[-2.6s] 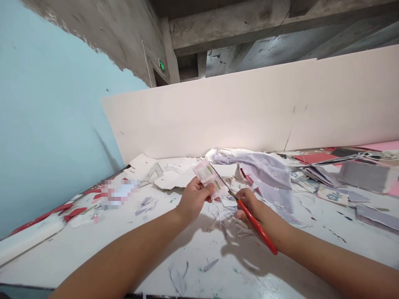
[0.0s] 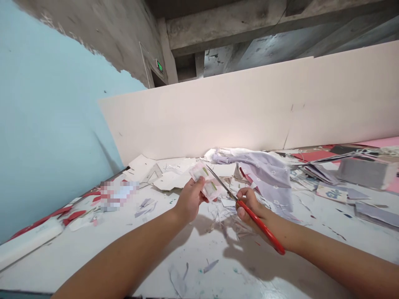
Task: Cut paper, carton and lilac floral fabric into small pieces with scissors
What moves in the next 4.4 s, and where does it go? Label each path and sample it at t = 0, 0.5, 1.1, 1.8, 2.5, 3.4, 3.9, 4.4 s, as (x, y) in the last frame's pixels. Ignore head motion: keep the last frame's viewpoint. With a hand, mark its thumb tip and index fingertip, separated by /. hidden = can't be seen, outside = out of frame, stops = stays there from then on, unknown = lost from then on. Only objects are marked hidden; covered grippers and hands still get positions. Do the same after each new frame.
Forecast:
red and yellow handled scissors: (242, 204) (242, 204) (241, 204) (241, 205) (247, 195) (247, 203) stops
small pink printed carton piece: (207, 182) (212, 185) (214, 188) (214, 188) (211, 185) (197, 172) stops
left hand: (205, 176)/(209, 179) (210, 180)/(215, 186) (214, 182)/(219, 192) (213, 182)/(218, 192) (209, 180)/(212, 189) (206, 177)/(206, 184) stops
right hand: (237, 205)/(239, 203) (234, 207)/(239, 204) (231, 207)/(239, 205) (232, 209)/(240, 207) (240, 195)/(244, 192) (239, 203)/(248, 208) stops

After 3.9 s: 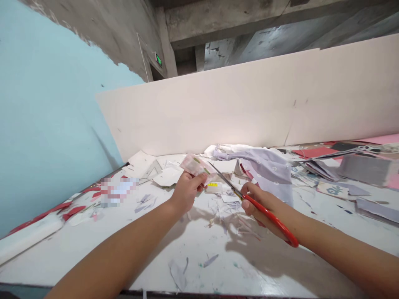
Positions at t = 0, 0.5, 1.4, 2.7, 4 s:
small pink printed carton piece: (197, 169) (198, 170) (198, 171) (198, 172) (203, 175)
right hand: (239, 199)/(249, 205) (238, 199)/(249, 205) (235, 207)/(247, 209) (235, 209)/(239, 205) unknown

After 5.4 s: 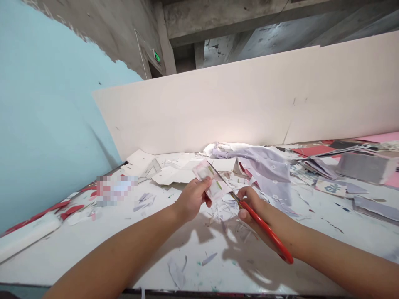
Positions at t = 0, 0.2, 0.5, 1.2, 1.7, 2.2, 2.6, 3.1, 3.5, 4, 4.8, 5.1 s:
red and yellow handled scissors: (245, 206) (245, 205) (244, 206) (244, 205) (245, 204) (246, 203) (246, 202) (245, 202) (248, 190) (248, 191) (248, 193) (250, 189)
small pink printed carton piece: (210, 180) (210, 181) (211, 181) (208, 180) (210, 183) (219, 192) (220, 194) (220, 194) (219, 192) (212, 179) (197, 167) (210, 179)
left hand: (212, 176)/(213, 193) (212, 177)/(213, 192) (211, 177)/(215, 190) (208, 176)/(211, 191) (211, 178)/(213, 195) (220, 185)/(222, 202) (222, 188)/(224, 205) (222, 187)/(224, 205) (219, 186)/(222, 202) (214, 180)/(215, 186) (207, 172)/(207, 175) (222, 185)/(222, 185)
right hand: (235, 206)/(241, 205) (234, 207)/(241, 205) (234, 206)/(239, 205) (238, 210)/(239, 196) (242, 211)/(239, 200) unknown

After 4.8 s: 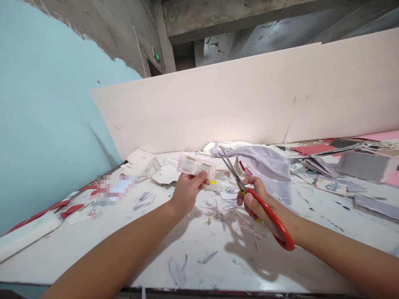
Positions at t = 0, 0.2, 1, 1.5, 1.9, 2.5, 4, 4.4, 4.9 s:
red and yellow handled scissors: (248, 192) (250, 187) (248, 191) (244, 198) (244, 196) (242, 196) (240, 194) (240, 194) (243, 187)
small pink printed carton piece: (196, 166) (210, 178) (201, 173) stops
left hand: (206, 171)/(207, 174) (222, 184)/(222, 184) (209, 172)/(214, 194) (210, 166)/(217, 182) (211, 167)/(219, 184) stops
right hand: (245, 191)/(242, 186) (236, 194)/(245, 183) (238, 196)/(241, 191) (237, 197)/(237, 196) (239, 195)/(240, 197) (237, 195)/(239, 197) (232, 195)/(239, 198) (231, 195)/(240, 198) (235, 188)/(243, 194)

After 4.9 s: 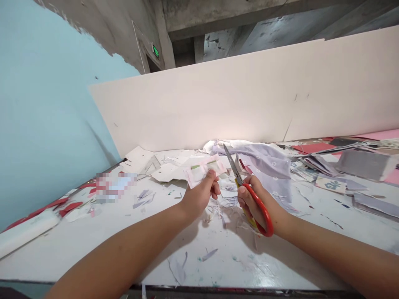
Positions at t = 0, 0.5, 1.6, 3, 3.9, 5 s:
red and yellow handled scissors: (244, 185) (254, 182) (264, 177) (254, 183) (247, 190) (248, 186)
small pink printed carton piece: (204, 170) (210, 176) (236, 207) (229, 192) (207, 159) (202, 156)
left hand: (212, 168)/(219, 184) (220, 174)/(222, 195) (230, 207)/(231, 209) (225, 186)/(222, 188) (212, 166)/(211, 170) (211, 165)/(208, 171)
right hand: (236, 186)/(244, 192) (245, 182)/(247, 177) (243, 185)/(247, 177) (240, 196)/(244, 184) (238, 191)/(240, 186) (245, 185)/(243, 189)

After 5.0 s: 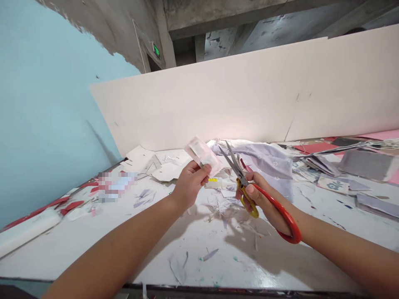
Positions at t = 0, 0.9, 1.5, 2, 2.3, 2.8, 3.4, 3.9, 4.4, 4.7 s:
red and yellow handled scissors: (249, 186) (248, 191) (246, 194) (246, 194) (246, 194) (246, 195) (245, 194) stops
small pink printed carton piece: (203, 156) (212, 174) (206, 166) stops
left hand: (212, 165)/(209, 171) (219, 177)/(225, 190) (215, 166)/(224, 176) stops

